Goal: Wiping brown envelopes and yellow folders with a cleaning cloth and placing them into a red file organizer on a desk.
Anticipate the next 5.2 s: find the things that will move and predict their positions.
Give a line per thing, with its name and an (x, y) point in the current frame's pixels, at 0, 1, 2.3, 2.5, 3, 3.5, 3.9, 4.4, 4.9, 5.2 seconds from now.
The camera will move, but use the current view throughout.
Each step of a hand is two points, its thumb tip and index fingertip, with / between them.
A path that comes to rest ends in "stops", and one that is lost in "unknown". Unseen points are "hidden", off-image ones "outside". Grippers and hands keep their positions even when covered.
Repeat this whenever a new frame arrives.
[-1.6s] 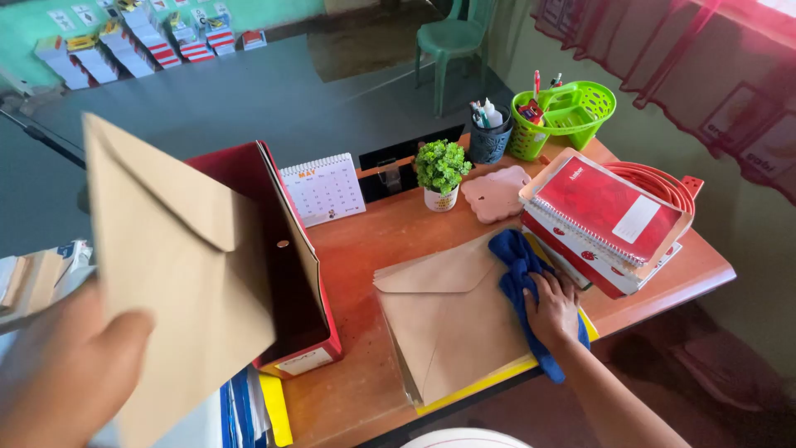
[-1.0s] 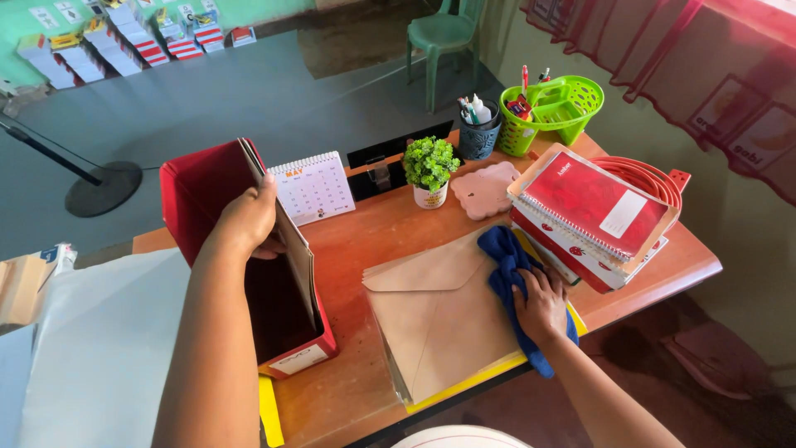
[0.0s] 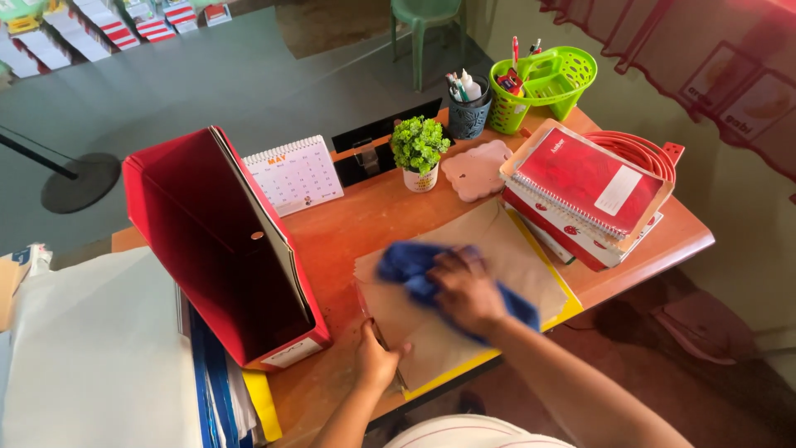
blue cleaning cloth: (435, 284) (533, 278) (475, 262) (428, 318) (519, 257) (511, 256) (511, 255) (511, 255) (511, 252) (530, 259)
brown envelope: (454, 299) (435, 301) (431, 326) (441, 328) (274, 220) (44, 314) (211, 257) (258, 233) (249, 225) (246, 241)
left hand: (407, 348)/(374, 321) (397, 350)/(390, 331) (389, 356)/(391, 342) (398, 365)/(396, 349) (253, 339)/(252, 314) outside (185, 277)/(178, 248) (286, 247)/(262, 220) (330, 305)/(296, 318) (321, 318)/(256, 294)
right hand: (439, 297)/(432, 272) (534, 270)/(545, 255) (483, 285)/(483, 262) (438, 354)/(426, 321) (519, 278)/(528, 254) (513, 278)/(522, 255) (513, 278)/(522, 254) (513, 277)/(522, 255) (513, 274)/(522, 254) (537, 247)/(546, 239)

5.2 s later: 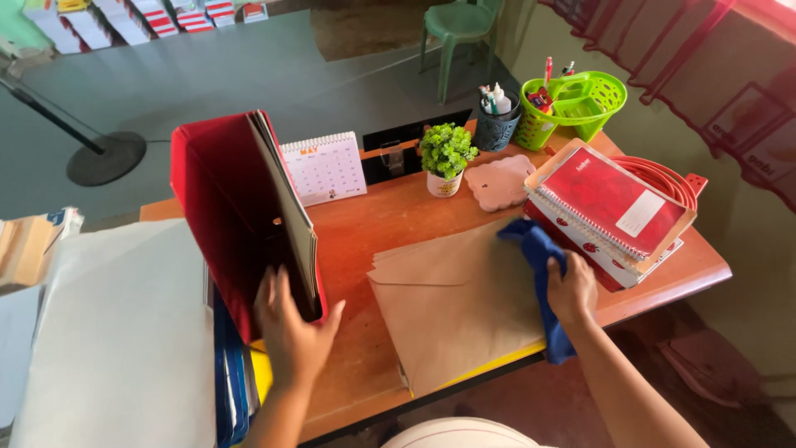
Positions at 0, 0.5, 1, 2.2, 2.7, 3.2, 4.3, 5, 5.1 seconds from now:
blue cleaning cloth: (545, 274) (436, 297) (529, 256) (547, 277) (546, 279) (545, 279) (569, 273) (455, 294) (465, 303)
brown envelope: (460, 305) (460, 305) (460, 295) (460, 299) (269, 286) (110, 275) (292, 222) (290, 214) (290, 214)
left hand: (341, 303)/(285, 271) (412, 345)/(386, 317) (414, 348)/(392, 323) (389, 332)/(384, 312) unknown
right hand: (553, 262)/(562, 255) (402, 333)/(399, 291) (514, 276)/(523, 256) (544, 286)/(544, 263) (544, 288)/(543, 266) (540, 288)/(540, 266) (576, 273)/(581, 253) (449, 320)/(450, 276) (436, 343)/(431, 299)

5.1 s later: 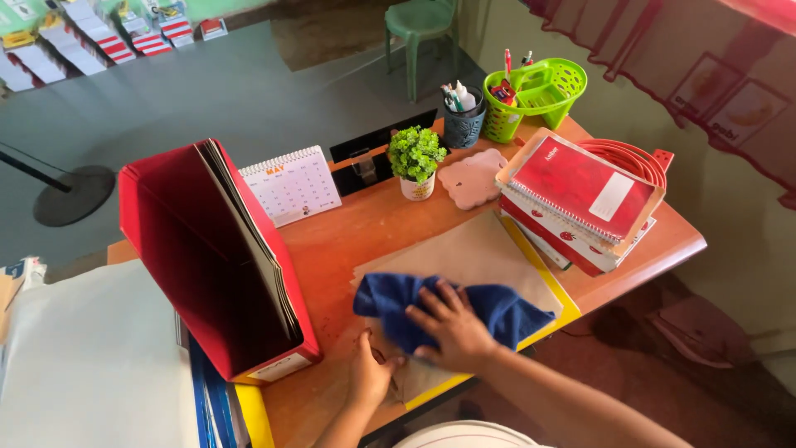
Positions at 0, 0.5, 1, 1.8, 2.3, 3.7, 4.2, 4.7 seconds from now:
blue cleaning cloth: (442, 309) (427, 297) (450, 282) (424, 295) (382, 323) (510, 266) stops
brown envelope: (456, 302) (456, 302) (456, 302) (456, 302) (442, 296) (245, 199) outside (214, 260)
left hand: (396, 361)/(370, 330) (394, 361)/(368, 331) (393, 360)/(367, 332) (381, 361)/(350, 328) (365, 354)/(352, 342) (216, 339)/(197, 336) outside (202, 248)/(191, 236)
right hand: (418, 353)/(407, 309) (430, 306)/(432, 266) (472, 262)/(473, 251) (420, 316)/(429, 283) (385, 376)/(367, 331) (492, 287)/(496, 256) (487, 289)/(492, 256) (485, 291)/(490, 258)

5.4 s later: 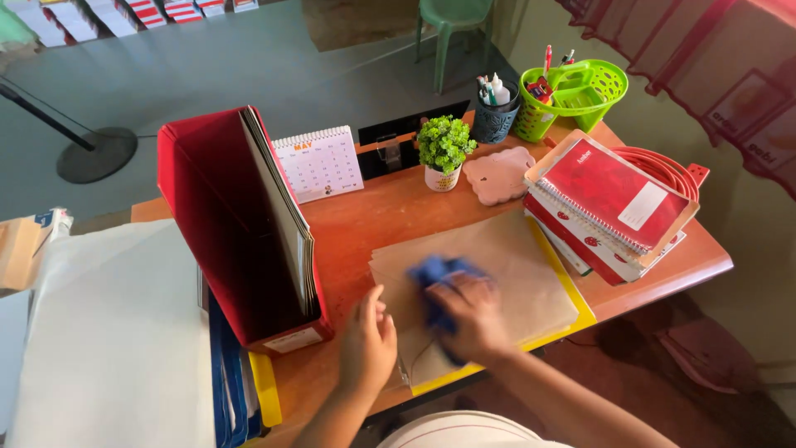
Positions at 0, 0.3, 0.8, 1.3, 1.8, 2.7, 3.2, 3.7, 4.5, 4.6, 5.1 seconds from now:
blue cleaning cloth: (444, 292) (419, 316) (539, 259) (452, 274) (415, 297) (541, 260) (538, 265) (532, 266) (534, 267) (516, 256) (422, 295)
brown envelope: (473, 294) (473, 294) (473, 294) (473, 294) (473, 294) (468, 294) (297, 162) (143, 264) (301, 199) stops
left hand: (386, 323)/(378, 289) (390, 330)/(388, 312) (400, 335)/(378, 310) (350, 293)/(318, 270) (404, 342)/(383, 318) (388, 332)/(369, 316) (225, 297)/(180, 271) (65, 347)/(36, 296) (307, 244)/(293, 224) (377, 297)/(379, 270) (428, 350)/(409, 319)
right hand: (436, 328)/(434, 289) (416, 350)/(404, 315) (527, 278)/(529, 248) (443, 311)/(433, 276) (418, 323)/(405, 292) (528, 289)/(528, 262) (521, 288)/(530, 259) (514, 292)/(520, 260) (514, 283)/(522, 251) (499, 281)/(505, 247) (429, 314)/(416, 285)

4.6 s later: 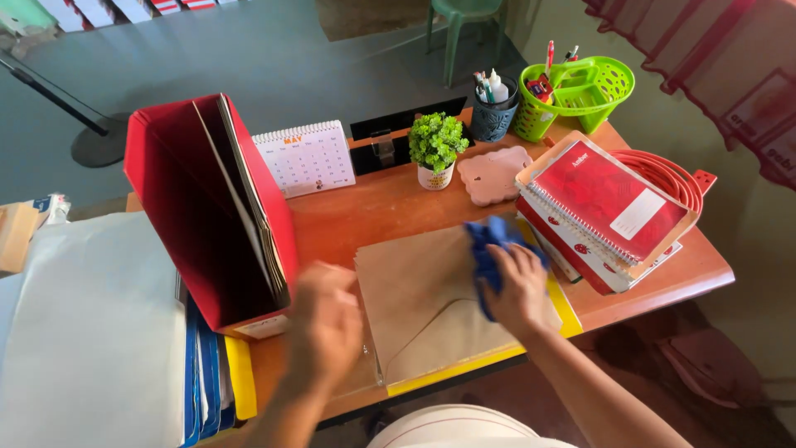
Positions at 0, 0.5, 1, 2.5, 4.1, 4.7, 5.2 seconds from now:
blue cleaning cloth: (500, 259) (403, 294) (420, 298) (437, 303) (507, 257) stops
brown envelope: (450, 301) (450, 301) (450, 301) (478, 256) (391, 285) (36, 277) (204, 217)
left hand: (343, 296)/(344, 269) (410, 349)/(393, 316) (407, 345)/(382, 307) (395, 360)/(416, 319) (328, 324)/(324, 327) outside (173, 202)/(170, 188)
right hand: (482, 283)/(489, 249) (410, 314)/(397, 283) (418, 321)/(414, 293) (423, 332)/(437, 310) (483, 273)/(496, 248) stops

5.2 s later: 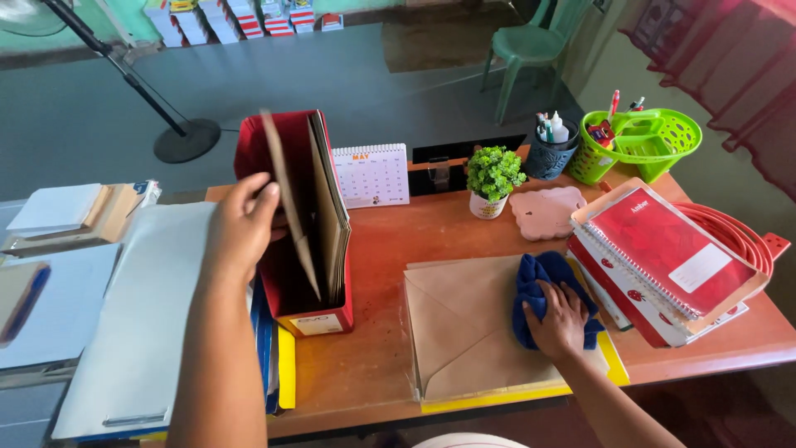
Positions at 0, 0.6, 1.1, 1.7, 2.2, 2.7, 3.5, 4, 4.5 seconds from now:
blue cleaning cloth: (550, 292) (550, 289) (548, 291) (448, 339) (567, 303) (467, 332) (498, 333) (440, 321) (559, 284)
brown envelope: (290, 209) (329, 202) stops
left hand: (270, 192)/(265, 181) (363, 267)/(330, 221) (414, 328)/(409, 298) (398, 347)/(396, 326) (412, 350)/(399, 329) (413, 354)/(407, 336) (411, 368)/(410, 336) (413, 353)/(409, 340) (419, 346)/(426, 331)
right hand: (524, 305)/(540, 281) (524, 303)/(539, 280) (525, 301)/(541, 281) (423, 383)/(424, 343) (546, 305)/(557, 277) (459, 358)/(454, 328) (493, 374)/(479, 331) (448, 358)/(429, 319) (546, 299)/(555, 267)

